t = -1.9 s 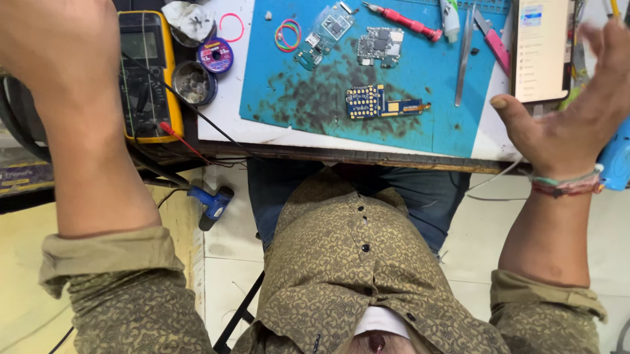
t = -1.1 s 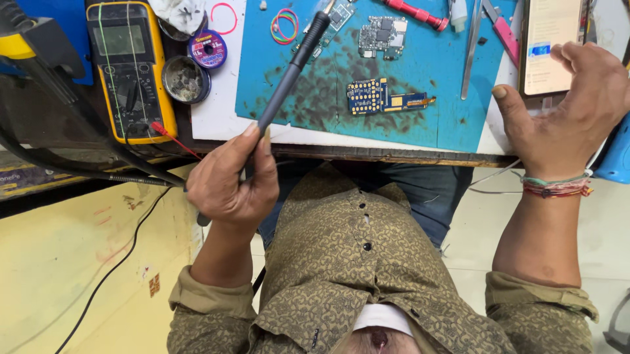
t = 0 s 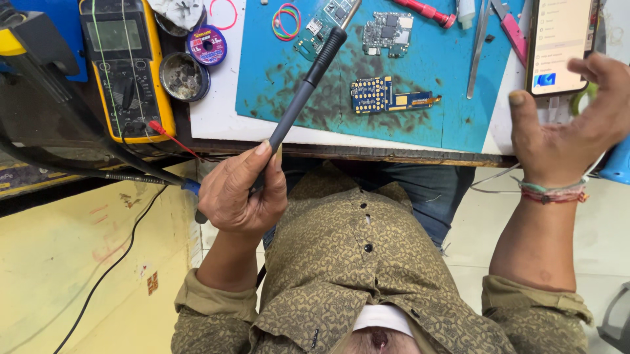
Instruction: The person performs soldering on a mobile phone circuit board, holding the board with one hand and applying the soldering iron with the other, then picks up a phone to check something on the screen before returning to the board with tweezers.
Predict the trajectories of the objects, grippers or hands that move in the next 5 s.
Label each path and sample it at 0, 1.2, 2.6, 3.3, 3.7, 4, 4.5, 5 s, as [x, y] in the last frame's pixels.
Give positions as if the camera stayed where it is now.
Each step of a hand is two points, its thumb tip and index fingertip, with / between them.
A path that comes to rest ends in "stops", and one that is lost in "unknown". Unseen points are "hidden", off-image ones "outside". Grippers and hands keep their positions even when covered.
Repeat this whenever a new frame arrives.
dark grey soldering iron: [303, 95] [312, 93] [354, 102] [591, 124] [582, 85] [584, 88] [586, 78] [593, 112]
left hand: [277, 152]/[266, 142] [283, 152]/[273, 140] [321, 163]/[311, 151] [399, 191]/[396, 158] [379, 120]/[376, 77] [382, 122]/[376, 78] stops
right hand: [515, 110]/[586, 71] [527, 90]/[613, 28] [488, 95]/[557, 53] [533, 132]/[559, 113] [507, 97]/[585, 57] [535, 85]/[576, 55] [527, 92]/[582, 52] [540, 105]/[590, 75]

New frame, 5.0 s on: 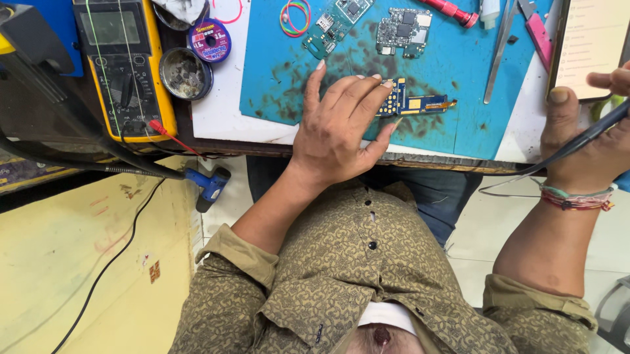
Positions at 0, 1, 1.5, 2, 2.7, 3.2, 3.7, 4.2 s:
dark grey soldering iron: [610, 119] [594, 105] [593, 100] [605, 119] [599, 122] [607, 127] [606, 93] [606, 69]
right hand: [554, 109]/[610, 80] [511, 108]/[603, 67] [521, 116]/[602, 61] [537, 125]/[594, 98] [530, 113]/[599, 92] [546, 108]/[604, 88] [537, 100]/[611, 52] [529, 95]/[599, 36]

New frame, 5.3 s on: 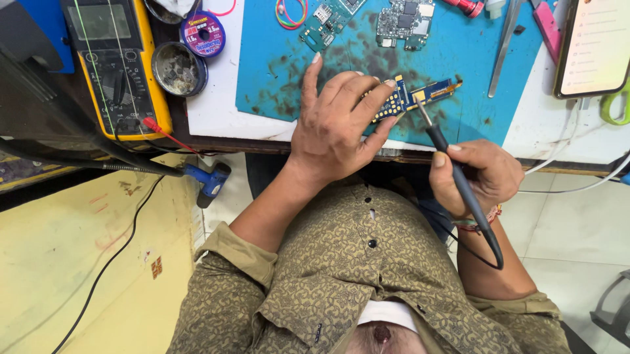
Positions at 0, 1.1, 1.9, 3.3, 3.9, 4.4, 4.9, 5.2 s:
dark grey soldering iron: [454, 169] [576, 137] [478, 126] [544, 139] [600, 95] [608, 113] [622, 129] [604, 125]
left hand: [393, 118]/[391, 84] [391, 123]/[388, 96] stops
right hand: [442, 151]/[456, 150] [531, 124]/[568, 97] [447, 135]/[486, 98] [487, 128]/[548, 101] [524, 110]/[616, 64] [532, 108]/[621, 81] [553, 107]/outside [534, 118]/[612, 91]

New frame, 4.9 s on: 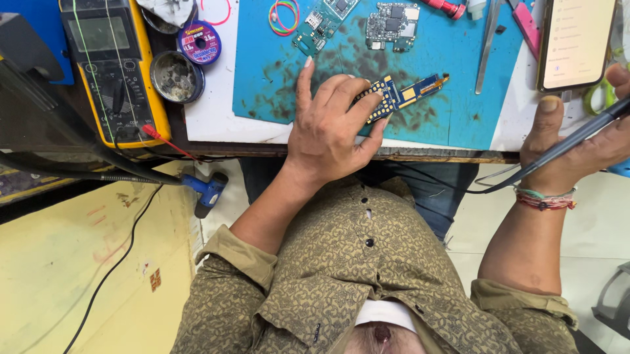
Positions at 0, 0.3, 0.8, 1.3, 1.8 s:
dark grey soldering iron: [603, 119] [585, 115] [446, 149] [442, 166] [444, 168]
right hand: [537, 101]/[617, 82] [518, 111]/[590, 83] [424, 134]/[447, 114] [427, 135]/[437, 135] [427, 137]/[440, 137]

